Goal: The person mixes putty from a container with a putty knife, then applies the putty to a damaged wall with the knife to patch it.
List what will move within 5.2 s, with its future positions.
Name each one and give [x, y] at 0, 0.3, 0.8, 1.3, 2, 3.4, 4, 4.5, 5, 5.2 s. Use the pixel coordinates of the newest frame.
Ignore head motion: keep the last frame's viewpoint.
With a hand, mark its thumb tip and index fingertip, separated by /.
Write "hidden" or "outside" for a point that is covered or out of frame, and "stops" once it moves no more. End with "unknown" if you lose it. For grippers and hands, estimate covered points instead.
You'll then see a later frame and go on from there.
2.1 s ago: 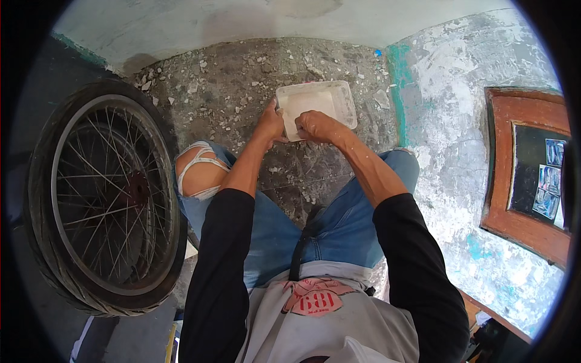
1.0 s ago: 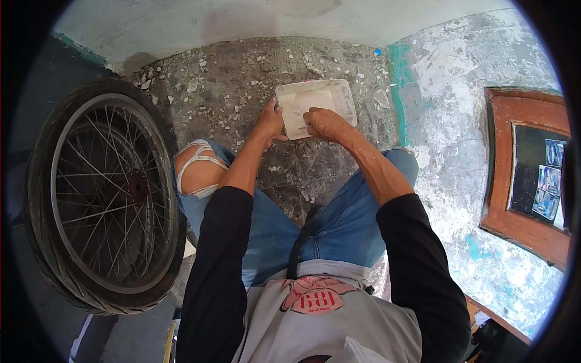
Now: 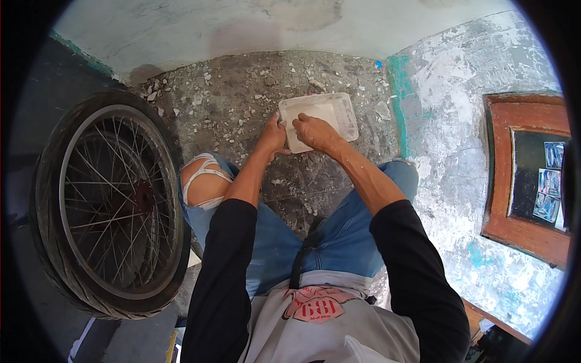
metal putty knife: [296, 126] [305, 139] [318, 112] [320, 134] [309, 112] [301, 117] [310, 138] [313, 120] [318, 135] [323, 128]
right hand: [301, 131]/[300, 128] [308, 145]/[310, 141] [320, 116]/[319, 109] [325, 139]/[324, 134] [312, 120]/[310, 113] [302, 120]/[303, 113] [313, 144]/[314, 139] [317, 123]/[314, 116] [321, 141]/[321, 137] [324, 139]/[325, 133]

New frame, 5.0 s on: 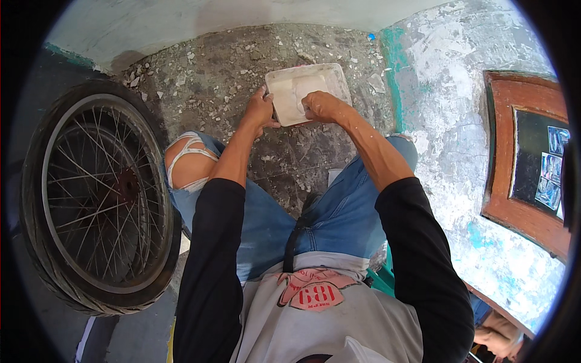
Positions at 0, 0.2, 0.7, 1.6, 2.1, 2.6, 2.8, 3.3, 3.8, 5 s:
metal putty knife: [306, 109] [311, 101] [309, 89] [323, 84] [315, 95] [321, 96] [308, 82] [283, 101] [294, 110] [301, 109]
right hand: [309, 115]/[309, 110] [311, 112]/[313, 106] [313, 95]/[311, 86] [324, 93]/[324, 89] [327, 102]/[326, 97] [324, 105]/[327, 101] [308, 86]/[309, 82] [287, 101]/[286, 98] [298, 118]/[298, 114] [304, 115]/[305, 112]

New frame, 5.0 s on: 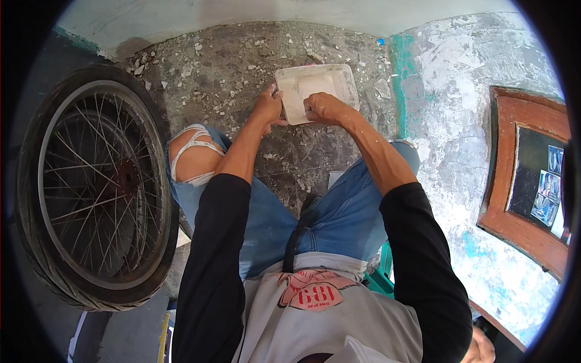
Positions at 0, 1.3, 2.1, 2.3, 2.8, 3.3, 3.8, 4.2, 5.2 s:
metal putty knife: [308, 110] [329, 103] [308, 97] [311, 110] [310, 89] [293, 105] [298, 107] [314, 92] [320, 98]
right hand: [310, 116]/[311, 112] [335, 109]/[337, 105] [312, 101]/[313, 96] [313, 113]/[315, 108] [311, 98]/[314, 96] [297, 109]/[297, 104] [299, 115]/[301, 110] [312, 103]/[313, 100] [320, 106]/[321, 101]

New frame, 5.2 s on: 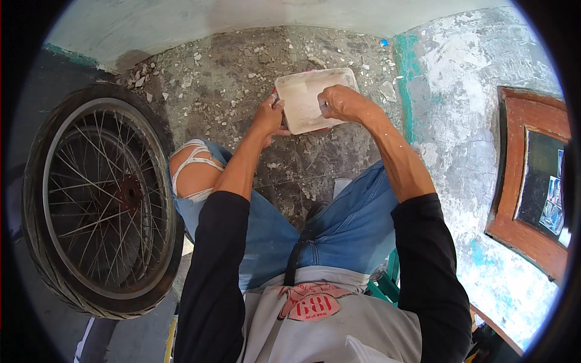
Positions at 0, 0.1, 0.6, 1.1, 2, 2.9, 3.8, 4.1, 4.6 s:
metal putty knife: [324, 105] [323, 109] [324, 109] [327, 107] [360, 123] [352, 120] [351, 118] [361, 109] [354, 98]
white rectangular putty container: [316, 101] [314, 100] [316, 101] [321, 99] [333, 97] [335, 98] [327, 97] stops
right hand: [324, 113]/[325, 108] [326, 115]/[327, 110] [328, 115]/[329, 111] [329, 114]/[329, 109] [362, 150]/[362, 135] [360, 136]/[356, 133] [362, 128]/[357, 119] [374, 119]/[373, 113] [367, 113]/[367, 111]

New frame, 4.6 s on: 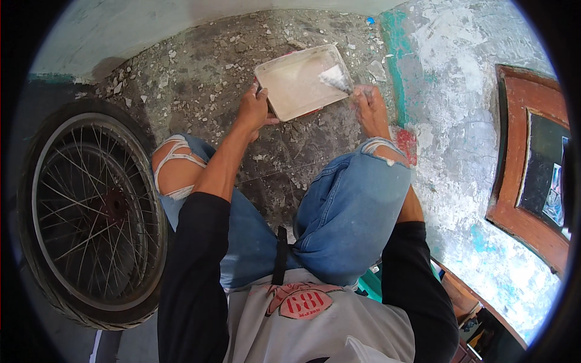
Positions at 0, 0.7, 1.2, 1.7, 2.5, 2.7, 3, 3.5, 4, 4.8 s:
metal putty knife: [337, 80] [359, 103] [342, 84] [286, 72] [296, 86] [296, 86] [296, 86] [296, 86] [296, 86] [317, 93]
wide red plastic scraper: [406, 146] [406, 146] [406, 146] [406, 146] [406, 146] [406, 146] [408, 143] [406, 129] [273, 34] [194, 30]
left hand: [267, 90]/[257, 86] [264, 90]/[253, 86] [268, 89]/[258, 85] [267, 90]/[265, 91] [278, 126]/[252, 137] [268, 146]/[239, 155] [274, 164]/[249, 167] [317, 155]/[304, 152] [271, 71]/[279, 71] [163, 45]/[171, 42]
right hand: [354, 95]/[354, 92] [371, 126]/[369, 128] [348, 91]/[344, 83] [301, 78]/[289, 70] [391, 154]/[397, 148] [407, 151]/[414, 140] [411, 146]/[415, 137] [409, 152]/[413, 148] [335, 93]/[329, 81] [323, 91]/[322, 85]

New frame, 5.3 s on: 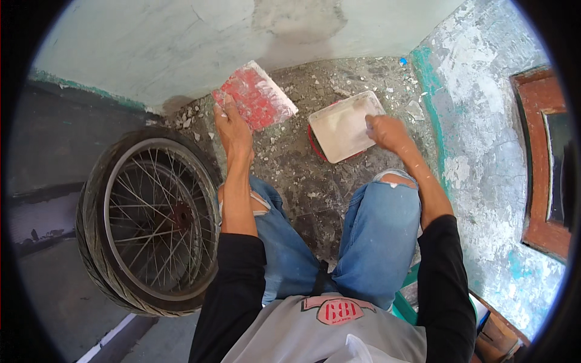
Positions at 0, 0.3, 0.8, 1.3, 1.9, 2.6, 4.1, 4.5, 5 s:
metal putty knife: [369, 128] [361, 127] [259, 48] [262, 92] [284, 78] [202, 147] [206, 103] [230, 125] [288, 98]
wide red plastic scraper: [256, 96] [249, 98] [248, 92] [216, 92] [218, 92] [190, 108] [203, 105] [211, 101] [205, 102]
left hand: [223, 99]/[221, 101] [228, 99]/[218, 103] [226, 100]/[227, 100] [205, 105]/[205, 104] [186, 118]/[193, 111] [203, 114]/[211, 93] [209, 111]/[220, 106] [205, 108]/[218, 107] [177, 121]/[174, 123]
right hand: [367, 130]/[371, 122] [374, 133]/[376, 126] [289, 57]/[291, 51] [288, 101]/[290, 94] [304, 100]/[308, 96] [240, 167]/[237, 158] [236, 104]/[243, 104] [264, 129]/[266, 129] [297, 100]/[302, 96]

